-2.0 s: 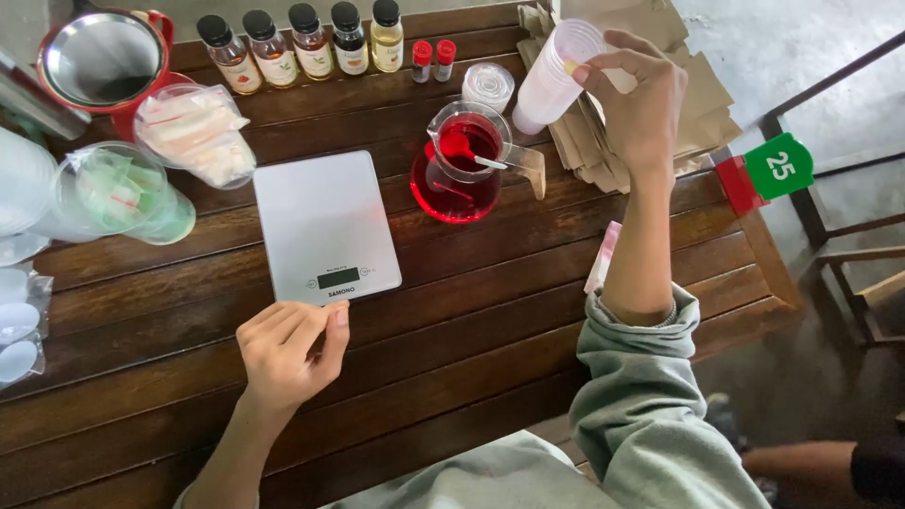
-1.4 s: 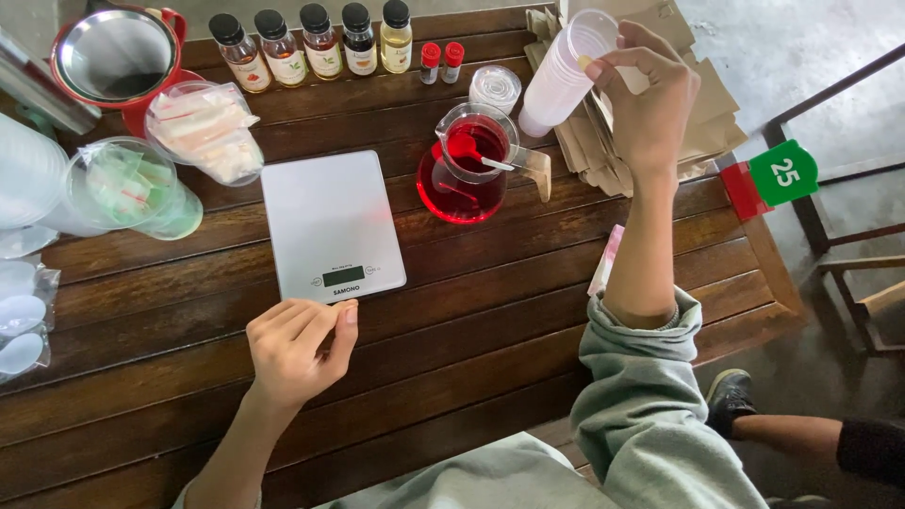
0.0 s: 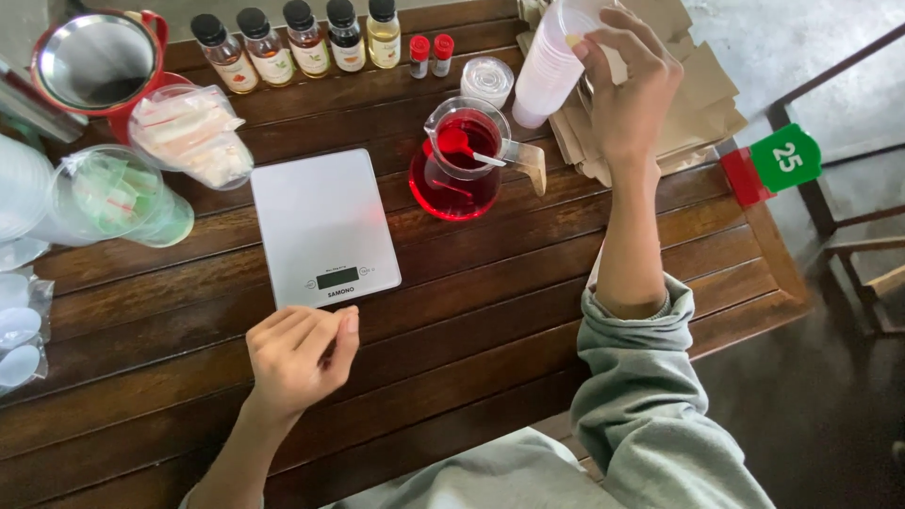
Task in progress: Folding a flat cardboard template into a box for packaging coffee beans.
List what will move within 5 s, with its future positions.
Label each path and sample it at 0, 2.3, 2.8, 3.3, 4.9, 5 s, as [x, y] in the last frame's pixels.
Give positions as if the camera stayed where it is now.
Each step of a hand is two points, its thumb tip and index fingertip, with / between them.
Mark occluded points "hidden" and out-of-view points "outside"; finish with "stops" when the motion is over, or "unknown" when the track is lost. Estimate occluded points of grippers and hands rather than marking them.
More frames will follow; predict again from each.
brown cardboard box template: [665, 57] [658, 60] [658, 63] [672, 61] [374, 421] [345, 423]
right hand: [580, 35]/[586, 32] [629, 141]/[627, 140] [656, 129]/[653, 131] [775, 104]/[750, 113] [636, 403]/[585, 382] [573, 369]/[550, 359]

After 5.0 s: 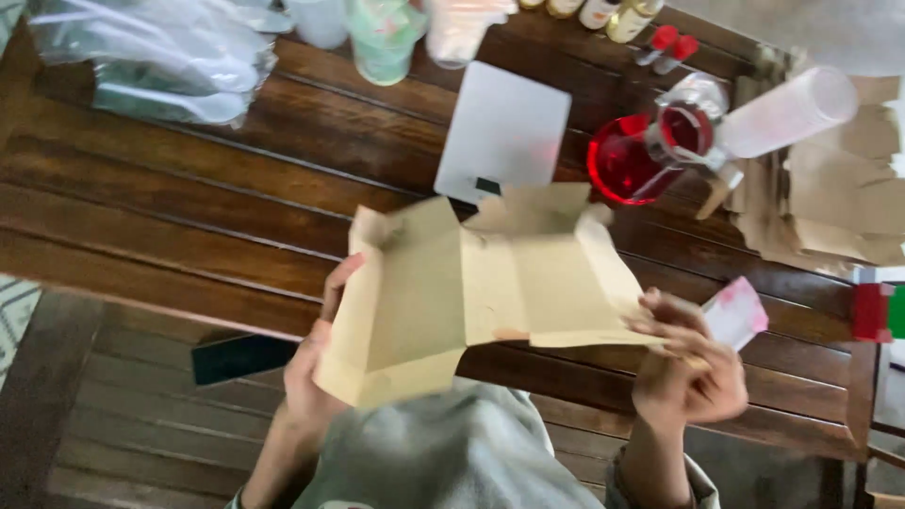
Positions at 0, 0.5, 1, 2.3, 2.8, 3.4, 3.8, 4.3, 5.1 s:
brown cardboard box template: [488, 290] [457, 282] [466, 249] [466, 248] [461, 239] [451, 219] [466, 220] [466, 224] [481, 238]
left hand: [321, 326]/[369, 260] [351, 321]/[372, 270] [359, 272]/[368, 235] [357, 277]/[358, 269] [326, 281]/[351, 275] [381, 329]/[403, 329] [459, 320]/[462, 325] [394, 315]/[406, 310] [409, 334]/[408, 316]
right hand: [696, 357]/[661, 345] [601, 334]/[589, 333] [553, 303]/[564, 304] [551, 304]/[590, 281] [563, 289]/[597, 259] [469, 350]/[493, 302] [498, 337]/[495, 334] [531, 330]/[526, 335] [529, 348]/[530, 350]

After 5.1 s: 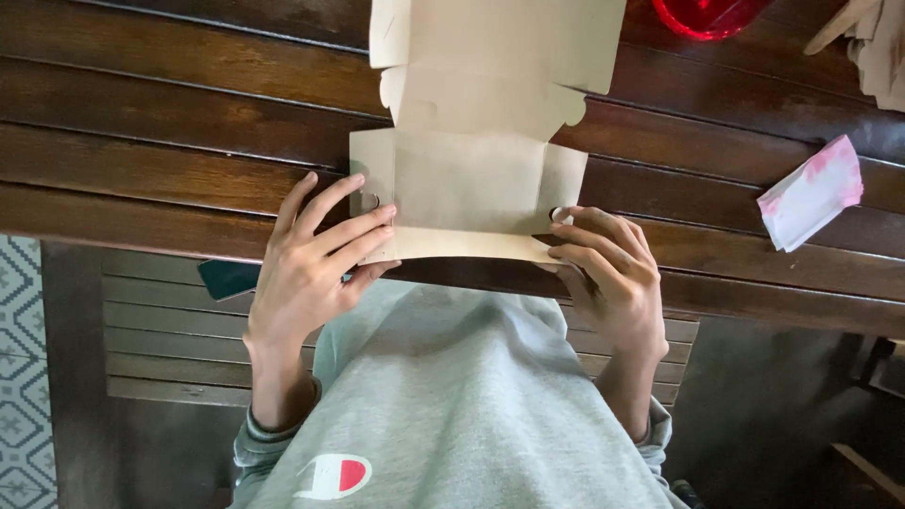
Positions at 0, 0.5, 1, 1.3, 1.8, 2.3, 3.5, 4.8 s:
left hand: [402, 249]/[397, 229] [400, 226]/[386, 214] [401, 200]/[384, 172] [433, 217]/[401, 187] [434, 208]/[400, 188] [452, 252]/[448, 243] [452, 254]/[446, 234] [436, 272]/[443, 235]
right hand: [550, 254]/[551, 256] [550, 226]/[555, 226] [550, 226]/[551, 212] [553, 231]/[550, 214] [510, 241]/[493, 235] [451, 274]/[467, 239] [444, 289]/[454, 238] [467, 288]/[478, 243]

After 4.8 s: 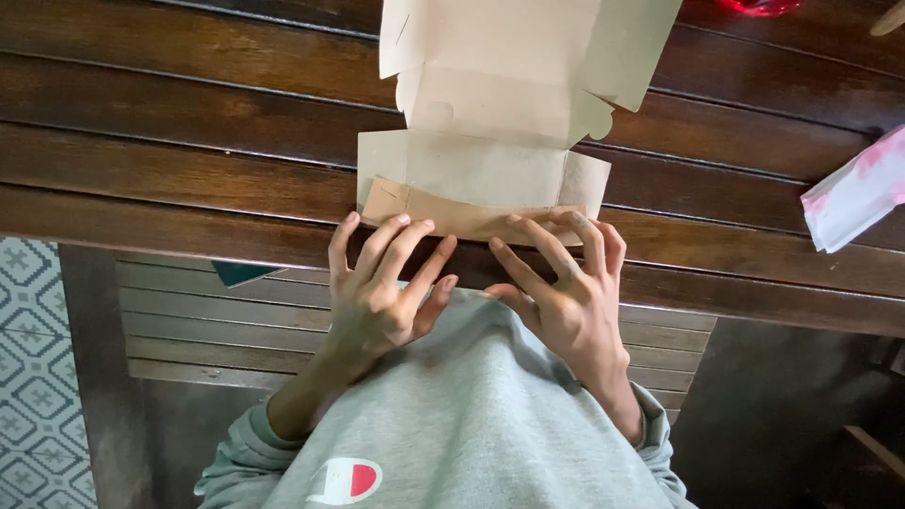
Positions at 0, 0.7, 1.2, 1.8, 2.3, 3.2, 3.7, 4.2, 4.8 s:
left hand: [449, 279]/[456, 238] [405, 261]/[421, 238] [408, 228]/[406, 232] [418, 209]/[323, 118] [419, 220]/[304, 98] stops
right hand: [481, 294]/[493, 246] [529, 284]/[539, 250] [522, 260]/[539, 248] [444, 267]/[459, 235] [401, 283]/[400, 232] [469, 267]/[467, 243] [514, 267]/[512, 245] [527, 282]/[533, 248] [466, 281]/[468, 244]

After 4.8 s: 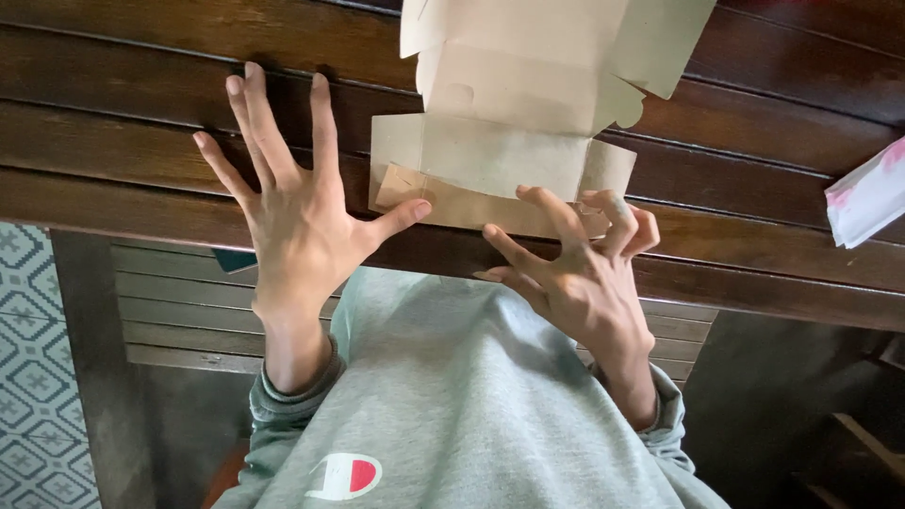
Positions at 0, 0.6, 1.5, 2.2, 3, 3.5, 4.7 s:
brown cardboard box template: [523, 96] [517, 97] [521, 93] [522, 95] [521, 93] [534, 117] [537, 146]
left hand: [441, 205]/[318, 76] [437, 206]/[320, 82] [435, 200]/[319, 77] [437, 200]/[320, 76] [441, 205]/[318, 78] [437, 236]/[402, 180] [371, 222]/[418, 193]
right hand: [483, 272]/[486, 234] [418, 285]/[416, 229] [493, 273]/[491, 237] [540, 276]/[547, 241] [441, 269]/[443, 215] [525, 251]/[538, 248] [559, 277]/[565, 278]

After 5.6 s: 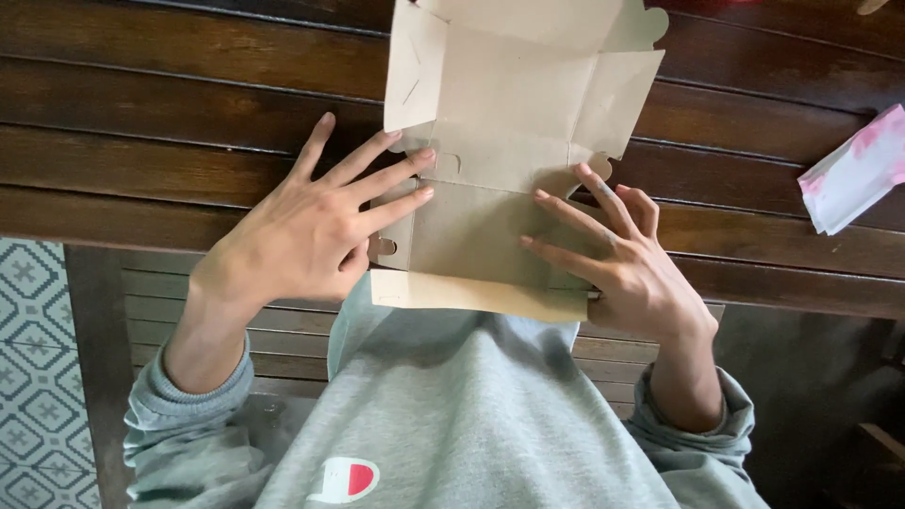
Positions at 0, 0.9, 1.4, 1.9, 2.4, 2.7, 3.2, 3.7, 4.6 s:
brown cardboard box template: [506, 163] [505, 148] [505, 126] [506, 125] [513, 120] [512, 122] [502, 125] [502, 127] [498, 170]
left hand: [359, 233]/[429, 187] [378, 215]/[420, 186] [399, 197]/[390, 186] [405, 190]/[380, 124] [415, 201]/[385, 99] [427, 187]/[364, 65] [422, 172]/[402, 96] [488, 207]/[479, 141] [478, 233]/[478, 194]
right hand: [596, 280]/[525, 244] [587, 259]/[568, 218] [569, 212]/[585, 213] [567, 210]/[602, 205] [590, 191]/[651, 174] [585, 179]/[651, 141] [587, 174]/[590, 162] [555, 165]/[601, 125] [551, 171]/[574, 125]

